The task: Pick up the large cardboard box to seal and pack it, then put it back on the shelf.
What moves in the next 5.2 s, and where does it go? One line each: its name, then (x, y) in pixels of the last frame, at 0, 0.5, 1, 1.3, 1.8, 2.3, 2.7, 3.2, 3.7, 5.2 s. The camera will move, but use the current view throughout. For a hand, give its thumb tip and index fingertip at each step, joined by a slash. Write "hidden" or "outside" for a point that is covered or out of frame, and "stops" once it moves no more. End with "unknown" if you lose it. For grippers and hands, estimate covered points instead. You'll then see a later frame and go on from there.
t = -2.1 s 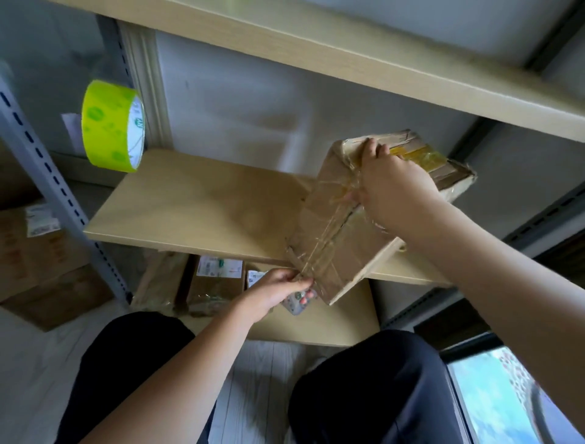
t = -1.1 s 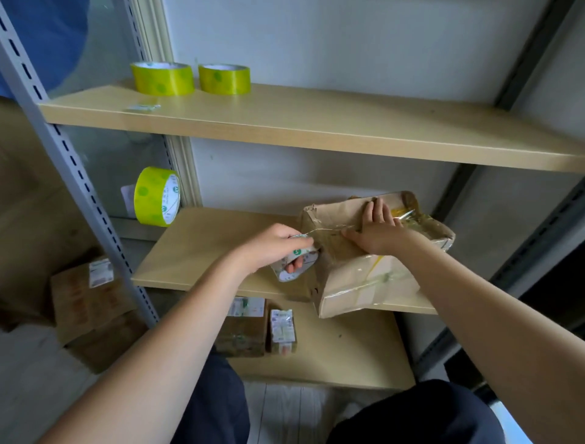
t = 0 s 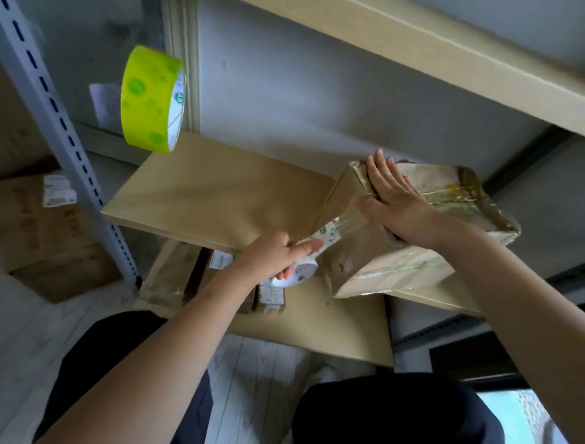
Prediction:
large cardboard box: (407, 233) (405, 232) (409, 232) (413, 236) (441, 248) (400, 214) (399, 219) (386, 227) (364, 219) (364, 219)
white tape roll with green print: (295, 269) (294, 274) (307, 278) (310, 285) (329, 290) (290, 203) (335, 150) (411, 164) (375, 165) (454, 156)
yellow-handled scissors: hidden hidden hidden hidden hidden (527, 299) (503, 283) (481, 268) (465, 258) outside
left hand: (322, 242)/(295, 267) (311, 258)/(305, 268) (328, 251)/(317, 264) (326, 264)/(327, 269) (336, 264)/(347, 264) (348, 167)/(338, 173) (393, 129)/(359, 147) (487, 140)/(435, 150) (429, 127)/(397, 139) (493, 120)/(463, 119)
right hand: (354, 196)/(366, 154) (348, 210)/(373, 159) (351, 213)/(382, 163) (367, 214)/(382, 168) (426, 228)/(426, 175) (448, 172)/(447, 111) (464, 161)/(464, 131) (470, 180)/(458, 183) (463, 228)/(445, 236) (575, 244)/(436, 281)

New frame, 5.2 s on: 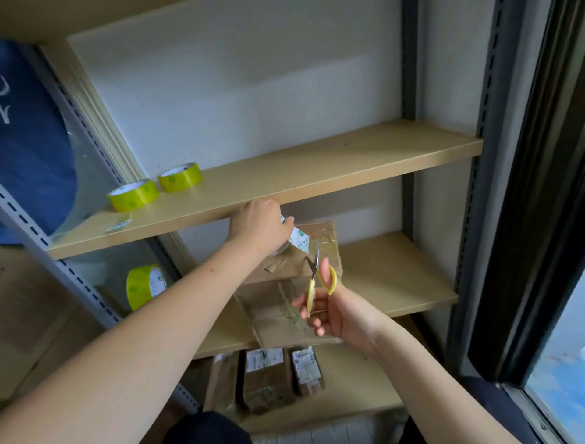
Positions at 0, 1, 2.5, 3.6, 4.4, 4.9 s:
large cardboard box: (288, 288) (288, 288) (288, 288) (288, 288) (298, 277) (294, 279)
white tape roll with green print: (282, 236) (264, 245) (248, 239) (224, 181) stops
yellow-handled scissors: (318, 279) (308, 264) hidden (360, 276) stops
left hand: (288, 212)/(271, 221) (266, 215)/(254, 230) (228, 219)/(236, 233) (212, 182)/(215, 171) (265, 227)/(233, 225) (235, 242)/(244, 268)
right hand: (321, 256)/(292, 305) (298, 263)/(292, 285) (291, 239)/(281, 214) (234, 185)/(235, 156) (292, 218)/(317, 226) (309, 221)/(325, 244)

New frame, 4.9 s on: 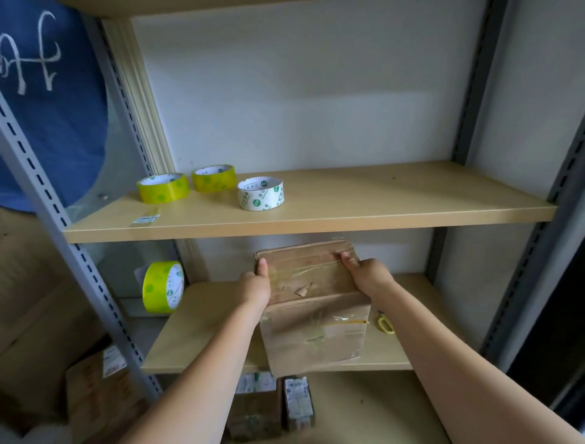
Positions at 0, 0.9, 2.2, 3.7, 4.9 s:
large cardboard box: (311, 307) (313, 320) (293, 332) (282, 326) (288, 328)
left hand: (260, 258)/(264, 287) (274, 307)/(270, 316) (251, 290)/(262, 299) (262, 275)/(262, 266) (273, 316)/(267, 327)
right hand: (342, 251)/(353, 277) (354, 299)/(352, 312) (279, 309)/(275, 286) (284, 294)/(304, 257) (291, 312)/(295, 309)

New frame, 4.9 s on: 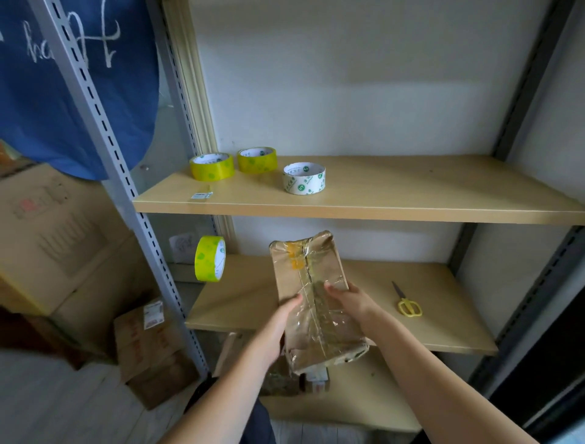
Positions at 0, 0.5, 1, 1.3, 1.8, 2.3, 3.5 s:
large cardboard box: (315, 302) (339, 352) (367, 370) (376, 439) outside (375, 379) (365, 366)
left hand: (308, 289)/(298, 299) (311, 302)/(301, 315) (314, 354)/(313, 374) (331, 434)/(326, 432) outside (341, 376)/(339, 380) (341, 363)/(342, 386)
right hand: (323, 288)/(325, 286) (356, 311)/(349, 320) (421, 367)/(407, 377) (437, 437)/(439, 412) outside (400, 388)/(392, 385) (382, 377)/(387, 384)

